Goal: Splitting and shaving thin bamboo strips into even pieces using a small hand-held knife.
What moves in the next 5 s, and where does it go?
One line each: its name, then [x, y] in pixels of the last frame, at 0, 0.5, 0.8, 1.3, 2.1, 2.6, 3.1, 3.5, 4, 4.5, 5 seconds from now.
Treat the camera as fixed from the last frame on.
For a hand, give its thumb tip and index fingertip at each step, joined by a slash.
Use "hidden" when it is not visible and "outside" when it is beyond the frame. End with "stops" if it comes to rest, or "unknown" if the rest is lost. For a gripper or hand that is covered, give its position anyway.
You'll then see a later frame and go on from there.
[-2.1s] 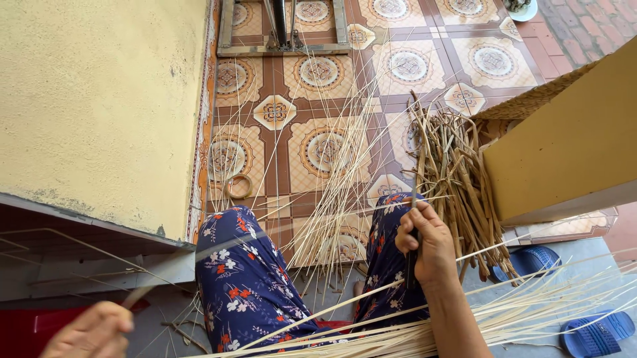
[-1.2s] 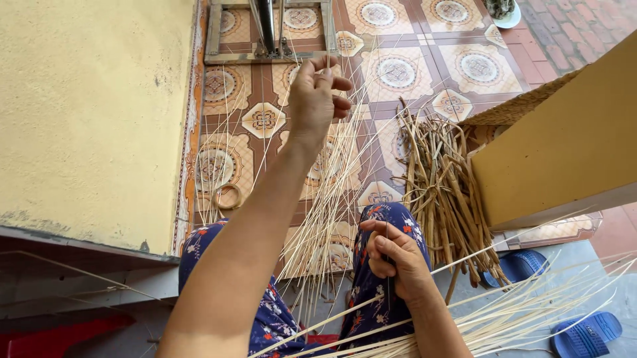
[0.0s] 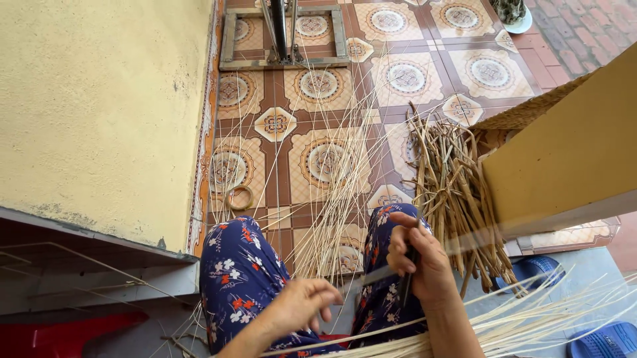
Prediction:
small dark-handled knife: [411, 257] [335, 293] [385, 247] [358, 265] [345, 274] [330, 265] [331, 264] [331, 264] [333, 263] [329, 268] [329, 269]
thin pale bamboo strip: [383, 272] [327, 215] [334, 251] [330, 225] [322, 194] [312, 169] [309, 166] [309, 166] [314, 165] [318, 167] [321, 167]
left hand: [333, 296]/[339, 303] [341, 175]/[353, 171] [342, 235]/[343, 233] [318, 238]/[327, 240] [314, 229]/[318, 229] [315, 232]/[321, 226] [315, 232]/[319, 229] [318, 234]/[321, 230] [321, 238]/[326, 236] [317, 234]/[322, 239] [317, 234]/[320, 239]
right hand: [414, 230]/[393, 218] [315, 283]/[300, 271] [375, 216]/[366, 220] [341, 244]/[330, 254] [342, 254]/[331, 239] [331, 269]/[325, 246] [332, 267]/[326, 246] [332, 266]/[326, 247] [334, 263]/[329, 246] [330, 268]/[326, 250] [330, 270]/[323, 250]

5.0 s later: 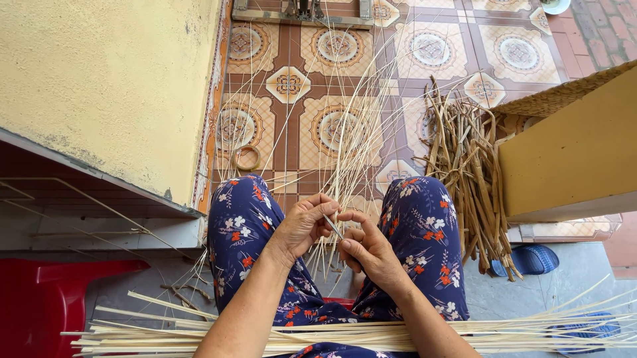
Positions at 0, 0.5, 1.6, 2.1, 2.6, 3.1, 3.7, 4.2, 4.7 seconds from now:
small dark-handled knife: [342, 238] [343, 236] [362, 235] [351, 233] [367, 228] [352, 231] [372, 222] [368, 222] [364, 222]
thin pale bamboo strip: [342, 134] [345, 134] [367, 171] [358, 191] [372, 197] [349, 225] [364, 220] [354, 229] [356, 228]
left hand: [332, 202]/[335, 207] [334, 205]/[337, 210] [335, 262]/[328, 272] [332, 241]/[343, 256] [311, 295]/[314, 310] [306, 276]/[315, 277] [328, 269]/[331, 281] [293, 313]/[299, 316] [354, 233]/[360, 245]
right hand: [344, 239]/[337, 218] [345, 236]/[340, 222] [358, 229]/[349, 213] [350, 233]/[343, 217] [365, 225]/[359, 211] [351, 235]/[345, 217] [371, 222]/[367, 207] [367, 223]/[365, 206] [363, 227]/[363, 209]

